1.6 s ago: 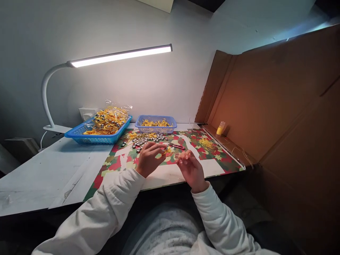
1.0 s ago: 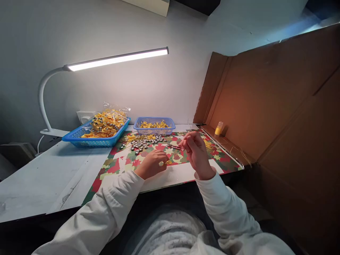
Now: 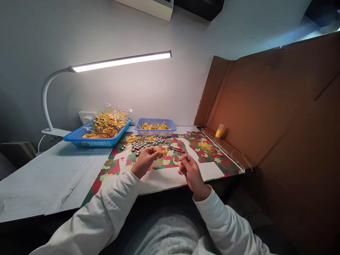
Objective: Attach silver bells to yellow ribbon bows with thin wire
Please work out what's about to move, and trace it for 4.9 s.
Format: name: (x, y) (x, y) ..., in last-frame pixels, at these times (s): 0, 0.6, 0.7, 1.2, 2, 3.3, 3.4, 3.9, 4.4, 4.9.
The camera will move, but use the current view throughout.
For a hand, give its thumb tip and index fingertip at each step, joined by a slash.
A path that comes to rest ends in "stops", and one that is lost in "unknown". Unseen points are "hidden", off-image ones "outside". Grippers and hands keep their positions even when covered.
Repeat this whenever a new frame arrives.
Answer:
left hand: (164, 152)/(158, 156) (164, 155)/(160, 158) (163, 155)/(160, 158) (166, 156)/(163, 160) (160, 149)/(155, 154) (165, 158)/(158, 158) stops
right hand: (181, 157)/(181, 162) (168, 156)/(165, 157) (168, 156)/(165, 156) (168, 157)/(165, 157) (189, 149)/(187, 150) (180, 148)/(184, 152) (174, 150)/(177, 153) (173, 150)/(171, 149) (168, 157)/(168, 161) (169, 159)/(169, 163)

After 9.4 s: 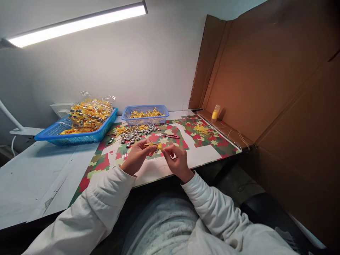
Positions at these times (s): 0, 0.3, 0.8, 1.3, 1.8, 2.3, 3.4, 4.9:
right hand: (163, 151)/(164, 155) (162, 151)/(164, 155) (163, 151)/(164, 156) (163, 150)/(162, 155) (163, 150)/(164, 155) (163, 151)/(163, 155) (163, 151)/(163, 155) (161, 150)/(157, 148)

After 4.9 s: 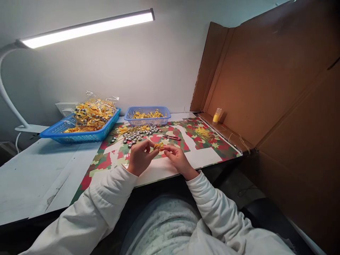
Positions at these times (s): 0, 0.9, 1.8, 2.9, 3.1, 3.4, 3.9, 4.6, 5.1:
right hand: (163, 151)/(159, 149) (162, 143)/(158, 144) (167, 142)/(165, 145) (197, 129)/(191, 132) (198, 125)/(193, 130) (193, 132)/(186, 136) (166, 147)/(164, 146) (165, 153)/(164, 155) (165, 156)/(164, 158)

